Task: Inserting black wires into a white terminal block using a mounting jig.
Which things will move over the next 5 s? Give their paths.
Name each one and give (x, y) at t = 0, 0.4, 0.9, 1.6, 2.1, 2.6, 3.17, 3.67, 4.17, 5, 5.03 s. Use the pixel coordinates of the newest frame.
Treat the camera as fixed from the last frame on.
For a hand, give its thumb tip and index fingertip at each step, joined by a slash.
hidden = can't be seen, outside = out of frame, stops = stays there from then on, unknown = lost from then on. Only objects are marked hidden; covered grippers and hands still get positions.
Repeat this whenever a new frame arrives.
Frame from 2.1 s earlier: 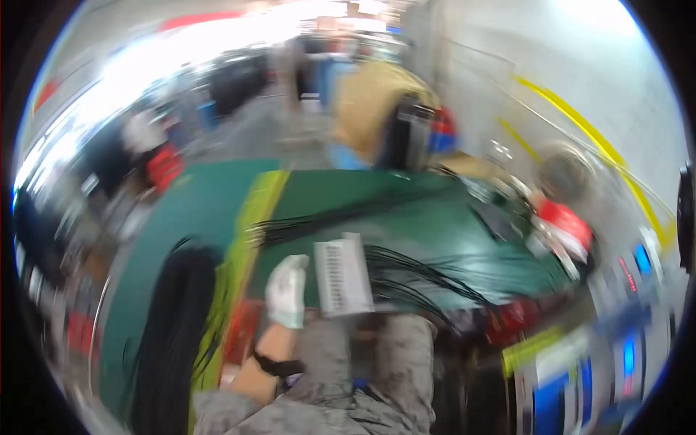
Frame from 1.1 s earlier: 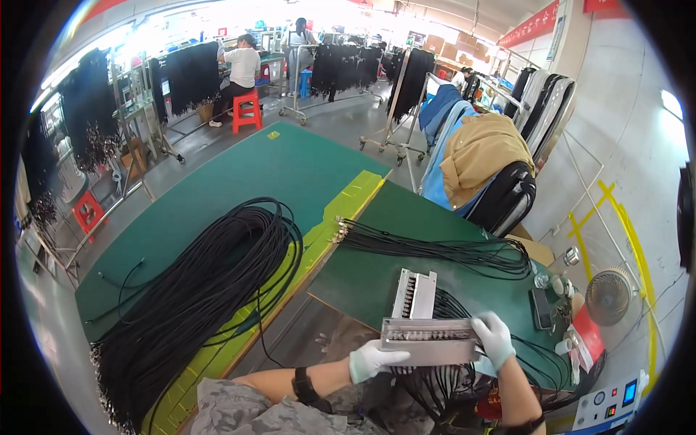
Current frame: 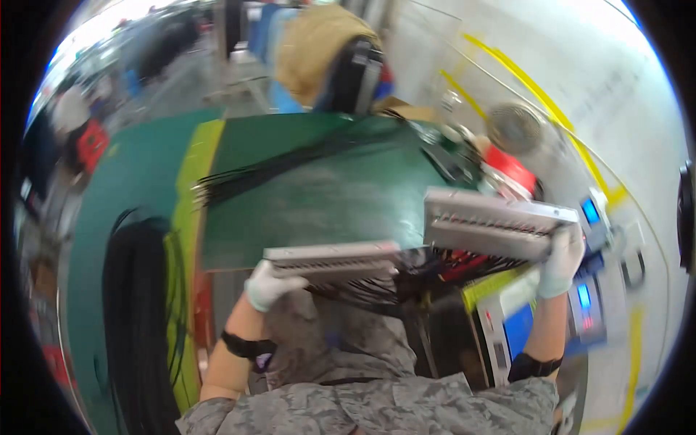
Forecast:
silver metal jig loaded with black wires: (498, 225) (617, 323) (524, 343) (523, 349) (524, 344) (523, 344) hidden hidden hidden hidden hidden
hinged silver metal jig: (332, 262) (335, 208) (322, 209) (324, 208) (316, 205) (317, 207) (342, 219) (344, 221) (319, 221) (324, 228) (324, 228)
bundle of black wires with metal tips: (359, 296) (352, 272) (344, 276) (343, 283) (344, 281) (344, 283) (358, 275) (370, 270) (369, 266) (377, 262) (377, 261)
left hand: (303, 282)/(305, 255) (296, 212)/(302, 201) (279, 208)/(284, 202) (279, 208)/(283, 202) (270, 205)/(276, 201) (274, 204)/(280, 200) (302, 249)/(283, 211) (327, 253)/(295, 220) (213, 228)/(216, 205) (313, 258)/(300, 216) (312, 258)/(300, 216)
right hand: (560, 224)/(554, 207) (629, 337)/(623, 320) (541, 359)/(540, 361) (545, 355)/(538, 369) (541, 364)/(541, 366) (499, 403)/(517, 392) (483, 259)/(476, 259) (383, 212)/(392, 224) (396, 274)/(379, 263) (360, 264)/(349, 263) (362, 261)/(350, 261)

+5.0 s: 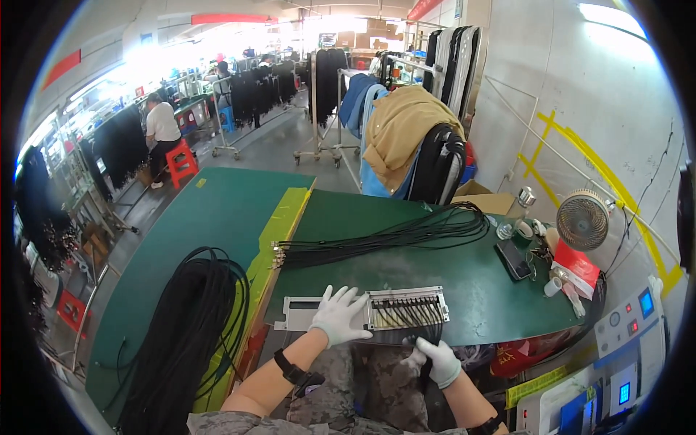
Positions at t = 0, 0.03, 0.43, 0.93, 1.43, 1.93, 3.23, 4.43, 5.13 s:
hinged silver metal jig: (386, 309) (386, 309) (386, 309) (386, 309) (386, 309) (374, 314) (374, 301) stops
bundle of black wires with metal tips: (428, 348) (430, 347) (418, 382) (402, 367) (390, 290) (364, 239) stops
left hand: (369, 334)/(366, 294) (368, 334)/(365, 294) (368, 334)/(364, 292) (414, 351)/(432, 352) (265, 244)/(281, 248) (308, 308)/(306, 300) (217, 260)/(200, 253) (199, 277)/(197, 284) (206, 276)/(204, 279)
right hand: (411, 348)/(401, 345) (414, 345)/(402, 344) (422, 385)/(409, 390) (395, 396)/(396, 389) (497, 290)/(492, 280) (399, 316)/(401, 284) (400, 297)/(398, 281) (406, 291)/(403, 281) (407, 289)/(405, 281)

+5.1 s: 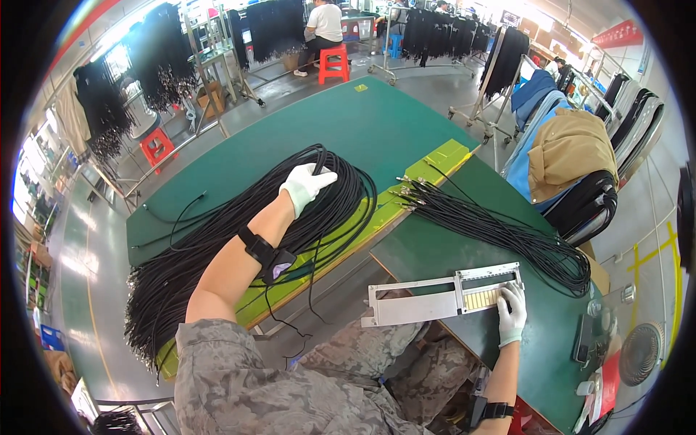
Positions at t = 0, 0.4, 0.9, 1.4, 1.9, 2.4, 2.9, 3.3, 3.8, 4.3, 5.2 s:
bundle of looped black wires with metal tips: (315, 166) (314, 162) (283, 194) (176, 180) (174, 239) (288, 250) (332, 286) (507, 376) (535, 368) (535, 361) (536, 369)
left hand: (335, 176)/(330, 178) (331, 170)/(326, 172) (365, 205)/(353, 198) (270, 174)/(256, 138) (179, 221)/(181, 210) (199, 185)/(202, 173) (215, 163)/(223, 149) (323, 178)/(338, 171) (507, 311)/(510, 304) (480, 291)/(490, 278) (425, 309)/(434, 276)
right hand: (500, 300)/(503, 291) (503, 300)/(505, 291) (426, 218)/(414, 214) (324, 149)/(316, 174) (465, 149)/(439, 164) (554, 199)/(538, 203) (583, 280)/(570, 283) (573, 371)/(568, 372) (577, 398)/(590, 398) (512, 321)/(519, 307) (508, 316)/(513, 308)

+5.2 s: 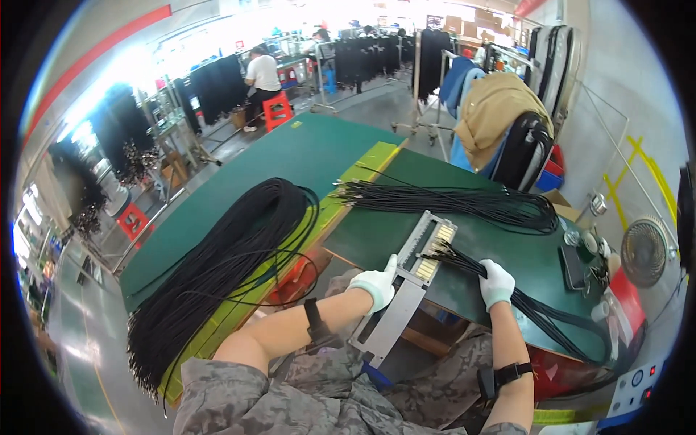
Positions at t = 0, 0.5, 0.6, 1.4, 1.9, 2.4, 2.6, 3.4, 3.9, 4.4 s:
bundle of looped black wires with metal tips: (524, 306) (514, 288) (513, 289) (505, 275) (497, 268) stops
left hand: (390, 287)/(390, 257) (401, 262)/(394, 236) (406, 258)/(403, 234) (400, 251)/(402, 248) (408, 255)/(402, 253) (416, 262)/(411, 260) (397, 251)/(395, 247) (415, 277)/(420, 266) (412, 265)/(410, 257) (414, 275)/(412, 272)
right hand: (480, 273)/(482, 263) (457, 278)/(467, 260) (455, 278)/(460, 263) (458, 263)/(461, 259) (442, 271)/(445, 267) (446, 279)/(448, 272) (437, 273)/(439, 268) (439, 282)/(441, 280) (451, 268)/(456, 265) (417, 285)/(421, 275)

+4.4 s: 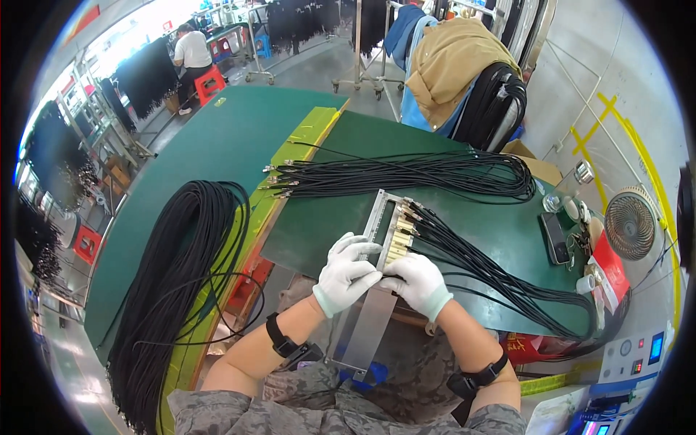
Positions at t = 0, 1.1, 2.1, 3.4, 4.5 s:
left hand: (376, 277)/(373, 273) (377, 267)/(376, 268) (354, 247)/(352, 246) (366, 256)/(366, 252) (386, 275)/(390, 260)
right hand: (381, 286)/(384, 274) (383, 276)/(385, 266) (412, 270)/(415, 269) (394, 271)/(397, 265) (411, 261)/(414, 256)

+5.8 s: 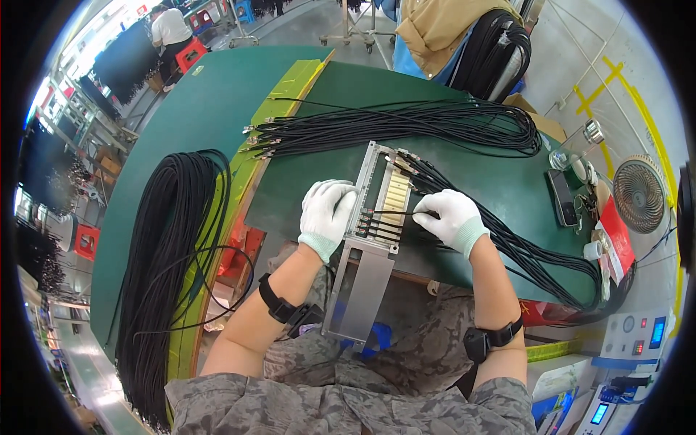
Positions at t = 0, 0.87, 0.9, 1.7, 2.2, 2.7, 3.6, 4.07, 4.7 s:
left hand: (351, 196)/(352, 193) (383, 222)/(382, 212) (381, 218)/(379, 209) (351, 192)/(354, 189) (385, 222)/(388, 208) (371, 199)/(369, 194) (353, 190)/(352, 189) (386, 218)/(388, 203) (373, 204)/(369, 200)
right hand: (418, 217)/(422, 214) (405, 201)/(410, 197) (399, 206)/(404, 202) (417, 206)/(418, 206) (412, 202)/(417, 199) (422, 195)/(426, 188) (410, 206)/(415, 206) (411, 196)/(419, 195) (388, 212)/(391, 204)

